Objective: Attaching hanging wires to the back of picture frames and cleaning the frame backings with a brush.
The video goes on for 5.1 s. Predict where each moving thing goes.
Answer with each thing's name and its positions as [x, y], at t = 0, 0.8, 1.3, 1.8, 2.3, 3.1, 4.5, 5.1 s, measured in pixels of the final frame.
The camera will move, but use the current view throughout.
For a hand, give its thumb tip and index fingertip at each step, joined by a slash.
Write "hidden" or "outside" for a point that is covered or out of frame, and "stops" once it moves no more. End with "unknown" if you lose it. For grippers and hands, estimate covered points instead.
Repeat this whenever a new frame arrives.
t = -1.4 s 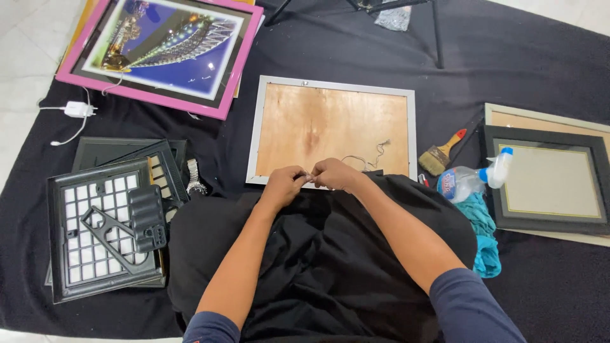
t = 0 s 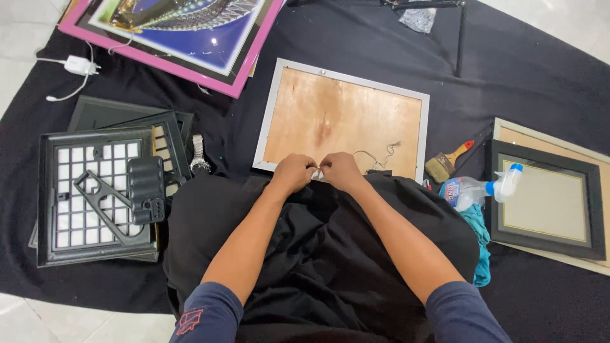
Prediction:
white hanging cord: [361, 153] [361, 152] [361, 154] [361, 154] [359, 153] [357, 160] [357, 176] [310, 202]
left hand: [311, 170]/[315, 168] [316, 172]/[313, 177] [313, 160]/[313, 162] [309, 170]/[311, 168] [309, 162]/[309, 164] [312, 179]/[309, 181] [306, 172]/[311, 177] [303, 179]/[308, 181]
right hand: [325, 167]/[322, 164] [323, 166]/[323, 169] [318, 168]/[317, 168] [321, 166]/[320, 170] [319, 167]/[316, 168] [318, 177]/[313, 178] [318, 181]/[319, 183] [313, 204]/[314, 214]

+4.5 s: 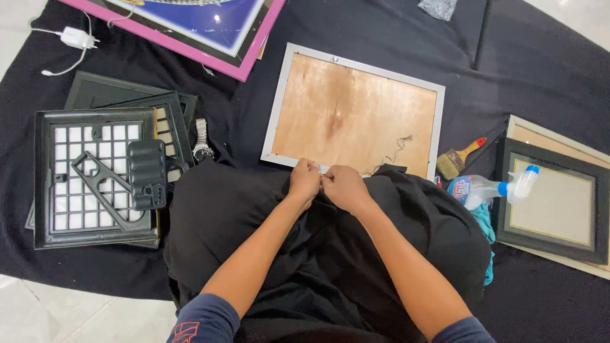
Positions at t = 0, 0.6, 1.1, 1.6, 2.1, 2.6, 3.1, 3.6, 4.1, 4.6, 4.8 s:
white hanging cord: [368, 172] [317, 197] [329, 156] [327, 174] [327, 174] [327, 172] [332, 169] [327, 171] [327, 159] [344, 163] [341, 174]
left hand: [314, 165]/[319, 169] [310, 170]/[315, 173] [302, 166]/[303, 168] [299, 170]/[298, 173] [300, 167]/[299, 173] [301, 164]/[299, 167] [326, 170]/[324, 165] [324, 169]/[321, 170] [316, 170]/[311, 166] [308, 176]/[307, 175] [326, 186]/[319, 165]
right hand: [328, 177]/[327, 177] [322, 203]/[323, 214] [352, 146]/[354, 147] [331, 170]/[333, 169] [337, 177]/[335, 176] [338, 174]/[337, 175] [338, 166]/[336, 169] [334, 165]/[332, 169] [337, 156]/[334, 151] [365, 162]/[365, 147] [360, 176]/[358, 165]

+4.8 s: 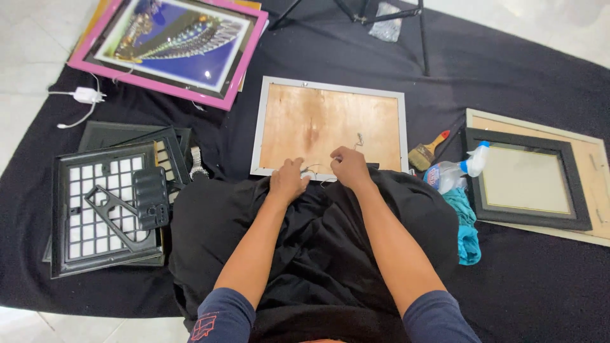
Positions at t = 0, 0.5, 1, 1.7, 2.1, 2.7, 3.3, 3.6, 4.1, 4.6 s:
white hanging cord: [319, 165] [329, 169] [451, 160] [302, 155] [317, 121] [308, 113] [303, 109] [306, 112] [315, 116] [313, 116]
left hand: [307, 177]/[300, 161] [294, 170]/[297, 174] [301, 182]/[302, 189] [294, 136]/[297, 138] [310, 114]/[309, 110] [317, 135]/[320, 129] [318, 129]/[320, 122] [311, 121]/[312, 119] [310, 123]/[309, 115] [311, 123]/[309, 116]
right hand: [335, 163]/[333, 156] [360, 179]/[357, 169] outside [422, 83]/[417, 84] [340, 120]/[339, 127] [325, 132]/[323, 137] [320, 127]/[321, 125] [334, 122]/[334, 124] [332, 100]/[329, 97] [324, 100]/[322, 97]

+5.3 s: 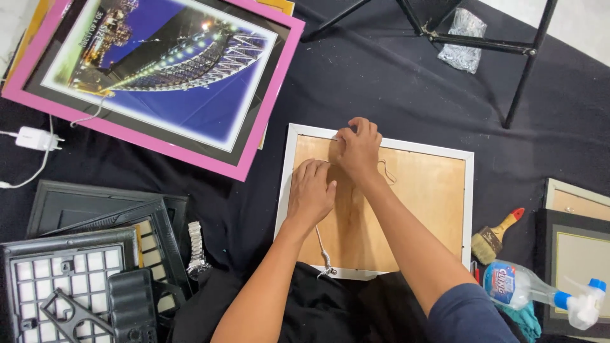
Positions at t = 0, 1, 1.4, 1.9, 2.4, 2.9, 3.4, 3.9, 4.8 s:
white hanging cord: [335, 165] [339, 177] [346, 178] [326, 200] [325, 204] [325, 208] [318, 213] [324, 223] [325, 215]
left hand: [334, 184]/[329, 166] [341, 213]/[344, 211] [349, 246]/[345, 243] [318, 207]/[319, 209] [325, 201]/[328, 203] [326, 217]/[326, 222] [319, 218]/[320, 221] [321, 226]/[319, 229] [322, 229]/[325, 232]
right hand: [343, 140]/[340, 139] [353, 224]/[350, 221] [364, 202]/[359, 202] [333, 239]/[326, 240] [337, 252]/[329, 252] [338, 256]/[329, 255] [345, 245]/[338, 245] [374, 209]/[376, 213] [338, 214]/[335, 217]

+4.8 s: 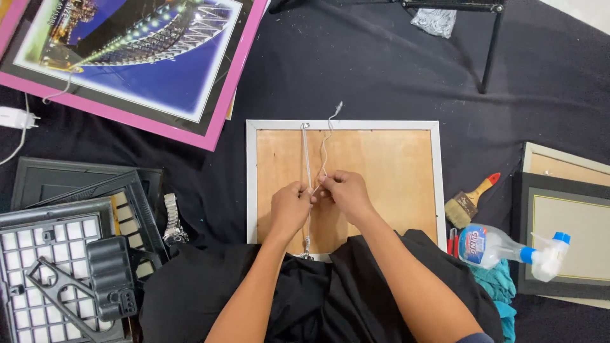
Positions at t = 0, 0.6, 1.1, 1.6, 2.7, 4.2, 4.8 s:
right hand: [323, 179]/[321, 183] [313, 178]/[303, 173] [305, 181]/[306, 180] [312, 180]/[316, 170] [343, 179]/[340, 182] [332, 196]/[334, 178] [319, 187]/[313, 181]

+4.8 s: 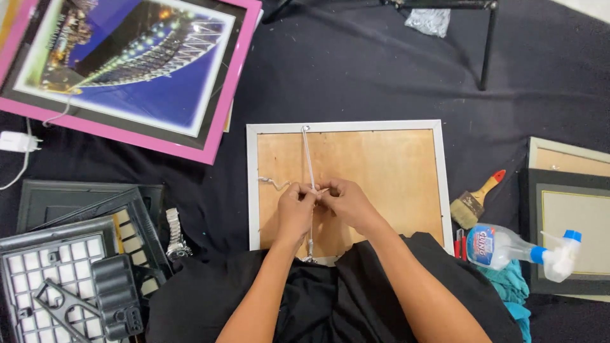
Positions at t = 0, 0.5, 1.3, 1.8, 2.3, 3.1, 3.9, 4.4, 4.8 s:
white hanging cord: [313, 187] [309, 181] [311, 171] [311, 171] [307, 173] [307, 175] [307, 187] stops
left hand: [314, 194]/[315, 197] [311, 194]/[310, 200] [319, 199]/[321, 198] [320, 203]/[323, 193] [319, 206]/[321, 197] [310, 194]/[315, 189] [309, 197]/[309, 197] stops
right hand: [320, 196]/[315, 190] [319, 181]/[316, 188] [317, 175]/[309, 174] [319, 174]/[309, 170] [308, 184]/[305, 185] [317, 173]/[308, 164] [313, 201]/[303, 185] [310, 198]/[304, 191] [322, 191]/[314, 196]

